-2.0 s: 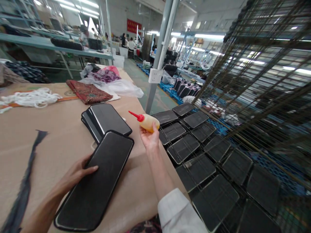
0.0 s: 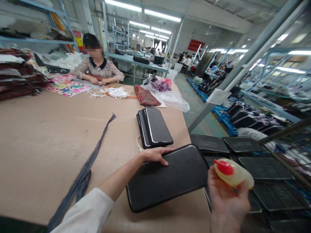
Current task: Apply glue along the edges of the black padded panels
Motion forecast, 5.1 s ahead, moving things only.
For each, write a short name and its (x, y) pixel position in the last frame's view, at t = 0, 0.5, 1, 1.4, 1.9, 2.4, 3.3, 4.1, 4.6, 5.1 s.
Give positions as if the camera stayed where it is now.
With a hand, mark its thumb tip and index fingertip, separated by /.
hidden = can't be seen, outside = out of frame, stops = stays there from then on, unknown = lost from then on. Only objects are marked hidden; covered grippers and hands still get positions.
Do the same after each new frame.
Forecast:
black padded panel: (168, 176) (153, 212) (138, 194) (142, 206) (144, 206) (141, 210) (124, 193) (122, 193) (122, 192) (124, 182)
glue bottle with red nozzle: (233, 175) (236, 178) (223, 181) (221, 185) (221, 193) (221, 202) (228, 186) (219, 180) hidden hidden
left hand: (169, 168)/(179, 153) (161, 206)/(171, 201) (155, 193)/(159, 193) (163, 220)/(163, 213) (167, 218)/(166, 215) (161, 195)/(160, 194) (155, 206)/(148, 209) (154, 210)/(152, 212) (153, 202)/(151, 205) (153, 180)/(154, 181)
right hand: (245, 181)/(236, 169) (248, 184)/(238, 173) (235, 186)/(226, 175) (231, 191)/(222, 179) unknown

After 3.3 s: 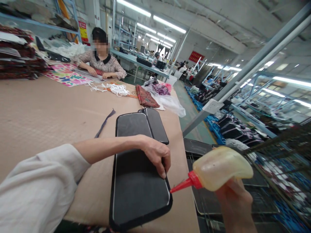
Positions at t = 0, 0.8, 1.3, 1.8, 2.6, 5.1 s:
black padded panel: (138, 168) (137, 167) (137, 167) (136, 162) (136, 165) (134, 158)
glue bottle with red nozzle: (219, 169) (212, 164) hidden hidden (225, 174) (231, 191)
left hand: (164, 179)/(159, 180) (164, 180)/(161, 182) (163, 175)/(161, 177) (161, 161)/(161, 163) (162, 152)/(158, 154) (160, 140)/(153, 144)
right hand: (225, 174)/(222, 159) (219, 166)/(216, 151) unknown

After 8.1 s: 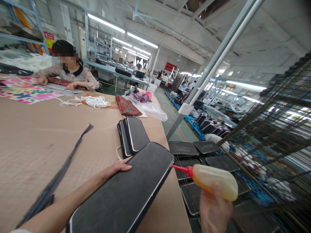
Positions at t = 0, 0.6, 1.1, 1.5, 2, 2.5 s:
black padded panel: (127, 190) (127, 190) (127, 190) (128, 190) (132, 187) (138, 183)
glue bottle with red nozzle: (213, 181) (206, 183) (202, 183) (201, 185) (202, 188) (202, 188)
right hand: (216, 181)/(221, 177) (208, 184)/(214, 180) (205, 186)/(208, 182) (197, 192)/(205, 187) (202, 193)/(206, 185) (192, 197)/(201, 195)

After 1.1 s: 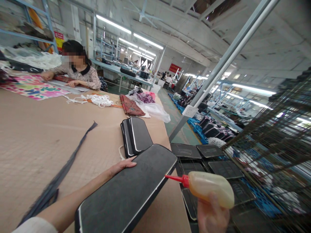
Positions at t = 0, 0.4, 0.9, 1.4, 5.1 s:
black padded panel: (132, 189) (133, 189) (137, 186) (142, 183) (148, 152)
left hand: (136, 164)/(144, 157) (137, 163)/(144, 157) (140, 161)/(147, 155) (143, 158)/(148, 153) (139, 141)/(136, 138)
right hand: (212, 190)/(215, 187) (203, 196)/(211, 192) (209, 198)/(213, 190) (198, 201)/(207, 199) unknown

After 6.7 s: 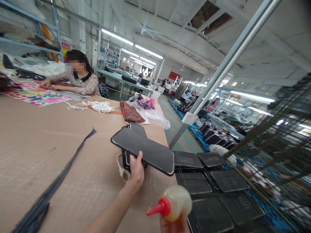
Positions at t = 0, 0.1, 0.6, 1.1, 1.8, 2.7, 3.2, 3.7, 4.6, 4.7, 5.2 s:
black padded panel: (143, 150) (144, 152) (153, 170) (143, 186) (125, 187) (113, 199) (115, 196) (121, 195) (125, 196) (125, 195) (129, 193)
glue bottle with red nozzle: hidden (171, 198) (175, 186) (167, 196) (211, 206) (223, 199) (226, 203) (225, 203) (212, 202) (211, 202) (205, 202)
left hand: (141, 152)/(138, 150) (145, 156)/(142, 155) (154, 203)/(153, 198) (143, 168)/(146, 154) (136, 163)/(145, 155) (132, 171)/(144, 165) (132, 170)/(143, 164) (136, 170)/(145, 164) (139, 169)/(146, 165) (139, 168)/(146, 164) (143, 165)/(148, 163)

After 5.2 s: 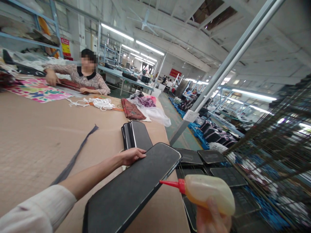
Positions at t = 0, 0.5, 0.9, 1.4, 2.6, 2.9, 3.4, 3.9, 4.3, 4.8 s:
black padded panel: (135, 184) (140, 181) (143, 180) (146, 177) (149, 163) (149, 175) (151, 171) (152, 173) stops
glue bottle with red nozzle: (207, 192) (204, 191) (203, 193) (202, 197) hidden (202, 169) (195, 183) (197, 179) (185, 188) (197, 190)
left hand: (147, 158)/(152, 157) (150, 154)/(152, 153) (150, 153)/(151, 152) (150, 151)/(151, 151) (147, 141)/(148, 142) (153, 148)/(156, 145) (154, 145)/(160, 142) (157, 149)/(167, 144) (155, 149)/(166, 144) (154, 151)/(163, 146)
right hand: (208, 196)/(212, 192) (202, 197)/(206, 189) (197, 200)/(203, 192) (192, 206)/(204, 199) unknown

